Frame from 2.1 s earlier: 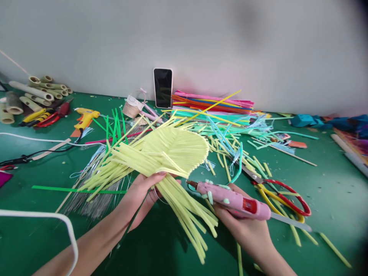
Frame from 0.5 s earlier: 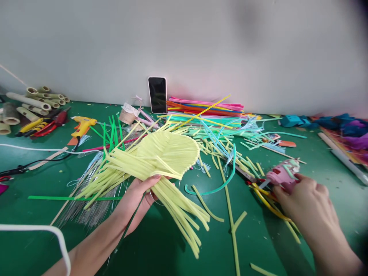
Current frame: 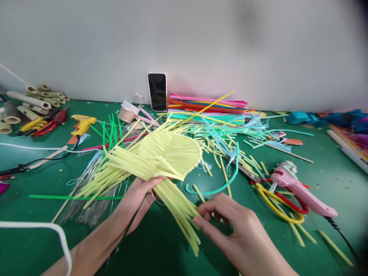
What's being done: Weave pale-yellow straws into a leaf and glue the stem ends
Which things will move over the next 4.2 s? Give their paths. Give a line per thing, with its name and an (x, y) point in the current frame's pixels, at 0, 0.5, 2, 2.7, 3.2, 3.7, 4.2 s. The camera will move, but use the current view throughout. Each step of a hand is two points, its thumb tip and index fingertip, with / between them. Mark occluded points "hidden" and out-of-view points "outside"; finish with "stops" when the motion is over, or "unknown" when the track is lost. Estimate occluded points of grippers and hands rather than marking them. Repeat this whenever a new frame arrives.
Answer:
pale-yellow woven straw leaf: (163, 165) (166, 166) (168, 171) (167, 169) (169, 170) stops
left hand: (165, 176)/(169, 173) (172, 178)/(173, 175) (177, 201)/(178, 196) (175, 192)/(173, 188) (176, 190)/(175, 196) (174, 186)/(176, 187) (171, 185)/(172, 186)
right hand: (200, 214)/(200, 218) (201, 211)/(196, 211) (191, 216)/(183, 211) (189, 218)/(184, 201) (189, 220)/(185, 200) (188, 223)/(178, 209) (183, 213)/(176, 211)

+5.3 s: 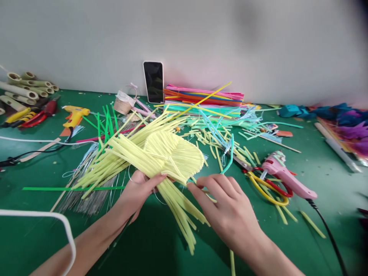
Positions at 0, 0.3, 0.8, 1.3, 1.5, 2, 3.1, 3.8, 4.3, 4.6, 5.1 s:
pale-yellow woven straw leaf: (164, 165) (165, 168) (166, 162) (168, 162) (170, 163) (169, 163) (168, 162) (162, 157) stops
pink hot glue gun: (282, 173) (282, 173) (282, 173) (282, 173) (282, 173) (282, 173) (282, 173) (280, 169) (294, 162) (273, 169) (229, 184)
left hand: (171, 173)/(170, 167) (172, 177)/(173, 169) (167, 171)/(170, 168) (171, 172)/(174, 169) (173, 173)/(176, 167) (172, 172)/(175, 165) (172, 174)/(173, 169) (167, 168)/(165, 158) (163, 167)/(161, 156) (163, 167)/(161, 162) (163, 167)/(160, 163)
right hand: (201, 190)/(190, 188) (182, 189)/(188, 196) (203, 168)/(214, 155) (188, 184)/(188, 189) (188, 183)/(189, 189) (191, 177)/(189, 185) (199, 175)/(194, 183) (277, 175)/(283, 174) (286, 165)/(291, 164) unknown

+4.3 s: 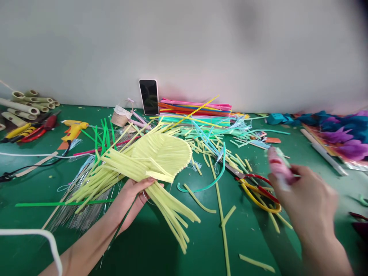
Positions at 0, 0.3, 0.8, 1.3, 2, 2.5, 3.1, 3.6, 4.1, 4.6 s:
pink hot glue gun: (280, 168) (261, 175) (219, 192) (213, 194) stops
left hand: (157, 177)/(155, 166) (156, 177)/(155, 173) stops

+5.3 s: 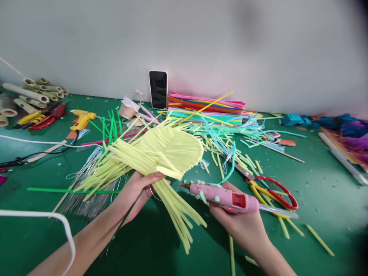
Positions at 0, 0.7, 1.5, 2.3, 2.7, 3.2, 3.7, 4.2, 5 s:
pink hot glue gun: (225, 198) (227, 199) (224, 200) (223, 200) (222, 199) (227, 197) (224, 199) (296, 171) (282, 179)
right hand: (210, 202)/(218, 206) (210, 202)/(216, 207) (208, 202)/(214, 207) (208, 202)/(215, 207) (207, 203)/(216, 208) (210, 201)/(217, 205) (209, 201)/(217, 207) (280, 175)/(303, 171) (273, 175)/(286, 172)

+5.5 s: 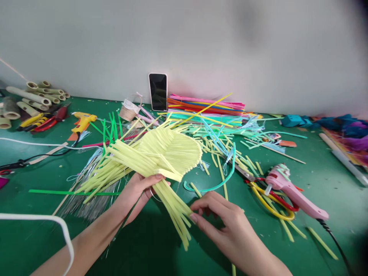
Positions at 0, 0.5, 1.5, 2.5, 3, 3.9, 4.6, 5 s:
pale-yellow woven straw leaf: (163, 163) (166, 165) (170, 168) (166, 165) (164, 163) (160, 166) (161, 166) (165, 168)
left hand: (165, 174)/(163, 172) (169, 176)/(168, 175) (167, 177)/(167, 180) (160, 178)/(159, 169) (158, 174)/(158, 165) (169, 174)/(167, 168) (164, 171)/(168, 169) (167, 174)/(169, 165)
right hand: (195, 214)/(192, 213) (199, 213)/(196, 214) (190, 213)/(192, 213) (190, 204)/(186, 204) (204, 201)/(201, 203) (209, 193)/(203, 190) (211, 174)/(213, 178) (189, 192)/(183, 196)

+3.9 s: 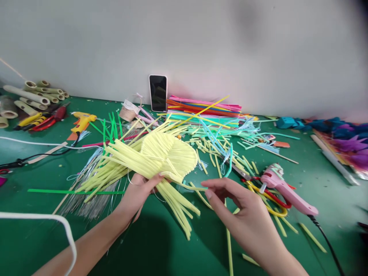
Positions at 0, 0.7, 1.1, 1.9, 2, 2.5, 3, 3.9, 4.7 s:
pale-yellow woven straw leaf: (161, 165) (162, 165) (166, 167) (168, 169) stops
left hand: (169, 173)/(167, 168) (165, 170)/(168, 168) (168, 173)/(169, 165) (171, 176)/(173, 168) (171, 177)/(172, 168) (173, 180)/(174, 172) (171, 177)/(174, 169) (172, 179)/(174, 170) (169, 180)/(174, 175)
right hand: (208, 191)/(202, 188) (210, 172)/(212, 176) (188, 190)/(183, 194) (188, 189)/(183, 196) (187, 190)/(184, 195) (186, 190)/(187, 195) (188, 188)/(186, 199) stops

